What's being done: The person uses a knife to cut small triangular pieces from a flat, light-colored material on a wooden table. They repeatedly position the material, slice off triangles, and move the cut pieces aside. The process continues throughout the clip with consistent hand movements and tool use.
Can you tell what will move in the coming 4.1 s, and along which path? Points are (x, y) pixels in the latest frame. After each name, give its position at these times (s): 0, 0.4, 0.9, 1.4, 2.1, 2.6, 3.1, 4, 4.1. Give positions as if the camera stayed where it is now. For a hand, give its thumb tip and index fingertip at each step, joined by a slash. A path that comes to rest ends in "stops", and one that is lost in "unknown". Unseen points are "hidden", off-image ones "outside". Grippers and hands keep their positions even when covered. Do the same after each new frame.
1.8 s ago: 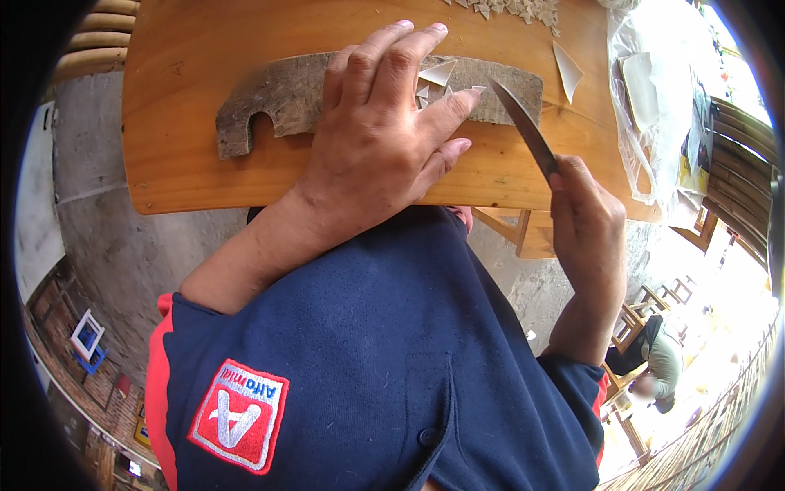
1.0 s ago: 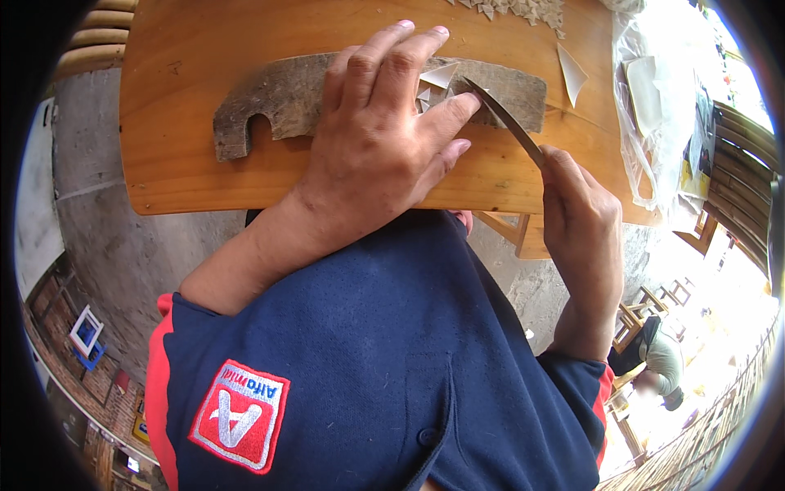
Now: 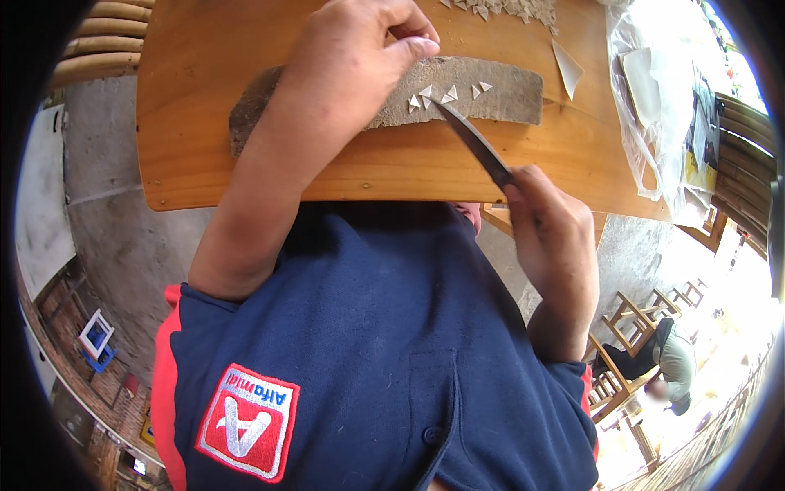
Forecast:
kitchen knife: (485, 153) (507, 135) (527, 136) (499, 131) (472, 139) (480, 153) (495, 145) stops
medium pale triangular piece: (432, 56) (411, 56) (434, 73) (432, 92) (439, 89) (440, 90) (436, 98) (444, 104) (443, 104)
cluster of tiny pale triangles: (437, 97) (476, 88) (481, 77) stops
left hand: (421, 45)/(415, 41) (412, 59)/(410, 45) (435, 90)/(437, 75) (406, 97)/(430, 75) (403, 121)/(421, 99) stops
right hand: (509, 195)/(511, 189) (524, 167)/(527, 167) (535, 167)/(537, 163) (515, 174)/(514, 160) (486, 187)/(489, 174) (489, 204)/(497, 195) (499, 187)/(505, 187) (511, 178)/(518, 181) (512, 177)/(519, 181)

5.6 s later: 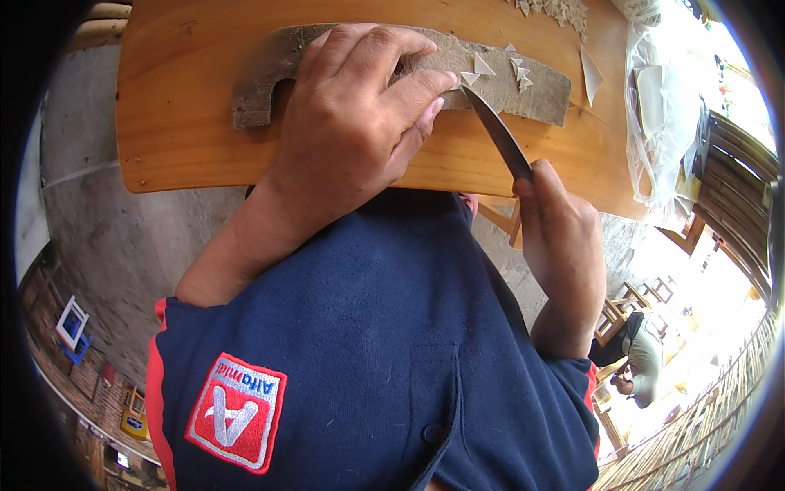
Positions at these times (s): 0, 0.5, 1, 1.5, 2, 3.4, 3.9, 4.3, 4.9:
kitchen knife: (509, 149) (497, 142) (488, 142) (523, 160) (501, 143) (484, 156) (460, 146) (525, 130) (517, 133)
small pale triangular piece: (482, 66) (482, 66) (482, 66) (482, 66) (482, 66) (482, 66) (481, 65) (478, 33) (469, 74)
left hand: (423, 96)/(448, 78) (416, 106)/(447, 89) (418, 107)/(447, 88) (428, 101)/(461, 73) (436, 108)/(465, 76) (439, 65)/(462, 43) (468, 63)/(462, 44) (458, 40)/(437, 24) (444, 70)/(444, 53)
right hand: (520, 189)/(527, 193) (507, 187)/(516, 188) (495, 185)/(503, 185) (513, 203)/(526, 205) (500, 189)/(509, 187) (489, 204)/(498, 200) (473, 191)/(483, 193) (524, 158)/(525, 167) (513, 167)/(520, 174)

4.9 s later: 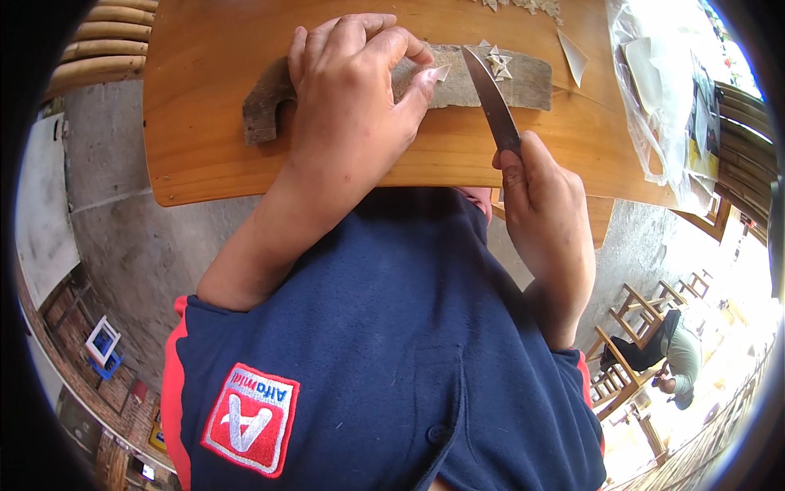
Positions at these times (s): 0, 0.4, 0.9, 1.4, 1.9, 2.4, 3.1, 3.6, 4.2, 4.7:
kitchen knife: (502, 125) (484, 120) (474, 123) (479, 133) (482, 138) (484, 136) (475, 126) (485, 135) (464, 137) (454, 135)
left hand: (418, 75)/(415, 59) (409, 98)/(432, 77) (415, 107)/(433, 81) (408, 104)/(432, 76) (416, 112)/(430, 78) (422, 115)/(427, 82) (412, 114)/(427, 81) (413, 109)/(426, 79) (430, 60)/(437, 34) (464, 60)/(456, 50)
right hand: (503, 159)/(512, 166) (490, 159)/(505, 166) (484, 173)/(490, 168) (488, 179)/(500, 179) (483, 179)/(498, 184) (484, 176)/(497, 182) (486, 177)/(495, 175) (493, 181)/(502, 177) (484, 176)/(495, 181) (478, 176)/(490, 179)

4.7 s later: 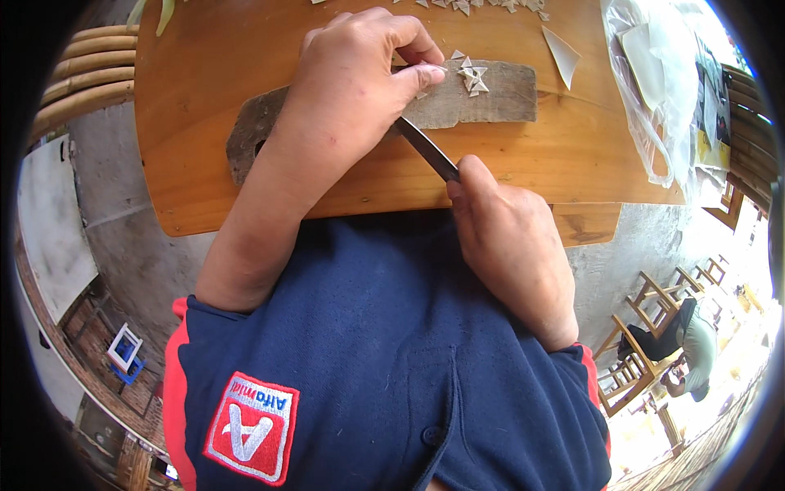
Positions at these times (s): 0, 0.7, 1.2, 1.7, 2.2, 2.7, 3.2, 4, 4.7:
kitchen knife: (430, 152) (482, 140) (472, 140) (459, 136) (472, 147) (449, 150) (531, 116) (525, 88) (550, 30)
notched wooden cutting board: (383, 101) (383, 101) (383, 101) (383, 101) (383, 101) (383, 101) (377, 98) (376, 133) (397, 92)
cluster of tiny pale triangles: (472, 77) (472, 77) (472, 77) (472, 77) (472, 77) (472, 77) (471, 67) (475, 43) outside
left hand: (432, 72)/(424, 60) (403, 91)/(398, 85) (387, 118)/(402, 96) (384, 124)/(402, 103) (383, 122)/(404, 98) (369, 111)/(375, 93) (374, 112)/(380, 82) (390, 168)/(380, 94) (415, 145)/(397, 72)
right hand: (457, 193)/(470, 196) (491, 182)/(506, 192) (481, 181)/(495, 187) (479, 180)/(489, 186) (491, 199)/(499, 197) (471, 192)/(486, 196) (538, 142)/(560, 149) (544, 94)/(570, 102) (568, 49)/(584, 69)

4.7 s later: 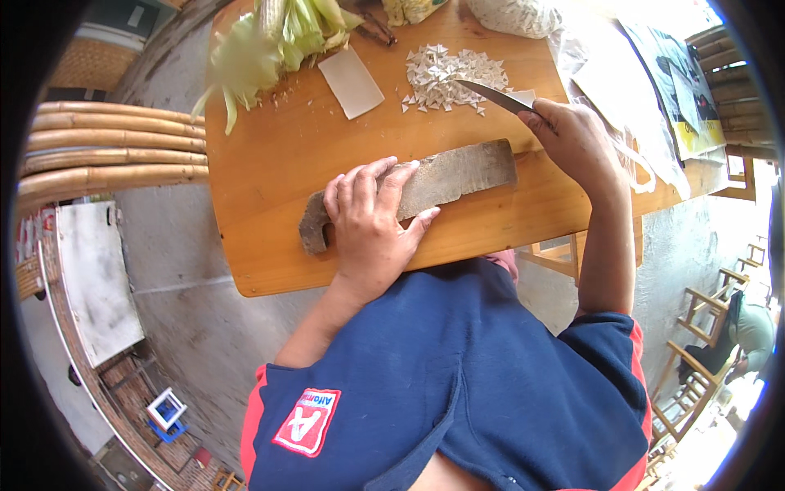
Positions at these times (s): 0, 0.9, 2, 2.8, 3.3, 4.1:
kitchen knife: (509, 103) (581, 105) (511, 180) (492, 193) (492, 186) (491, 192)
large pale triangular sheet: (524, 98) (534, 99) (449, 162) (458, 174) stops
left hand: (433, 212)/(412, 164) (528, 90)/(519, 78) (440, 199)/(441, 169) (451, 209)/(447, 175) stops
right hand: (524, 113)/(543, 123) (587, 117)/(581, 136) (519, 201)/(519, 180) (506, 214)/(497, 187) (515, 210)/(497, 181) (511, 223)/(489, 181)

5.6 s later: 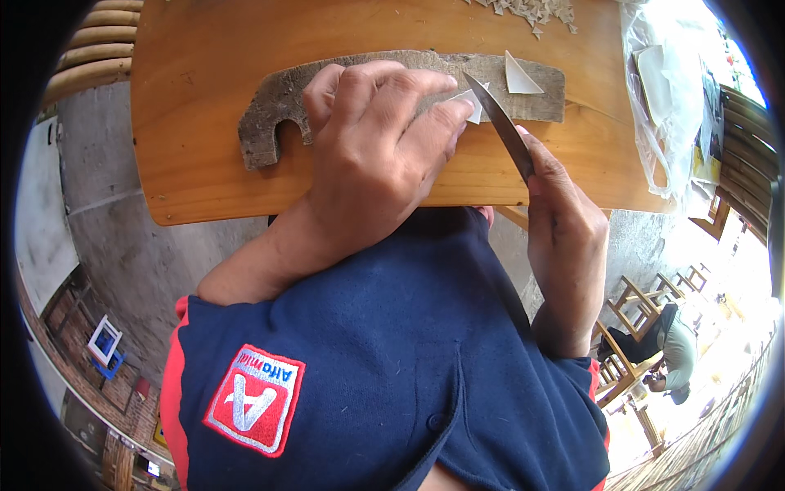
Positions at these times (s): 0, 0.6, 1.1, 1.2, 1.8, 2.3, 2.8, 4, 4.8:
kitchen knife: (515, 145) (530, 146) (507, 149) (505, 147) (497, 139) (509, 161) (524, 158) (503, 148) (504, 141)
left hand: (443, 126)/(455, 111) (454, 140)/(461, 127) (448, 141)/(460, 120) (449, 144)/(458, 121) (448, 140)/(453, 126) (440, 135)/(460, 119) (446, 110)/(449, 94) (440, 117)/(460, 97) (450, 124)/(455, 103)
right hand: (538, 182)/(522, 137) (544, 184)/(539, 137) (524, 190)/(520, 137) (521, 187)/(516, 134) (512, 199)/(507, 121) (517, 213)/(525, 150) (540, 199)/(534, 146) (516, 190)/(515, 129) (517, 200)/(516, 131)

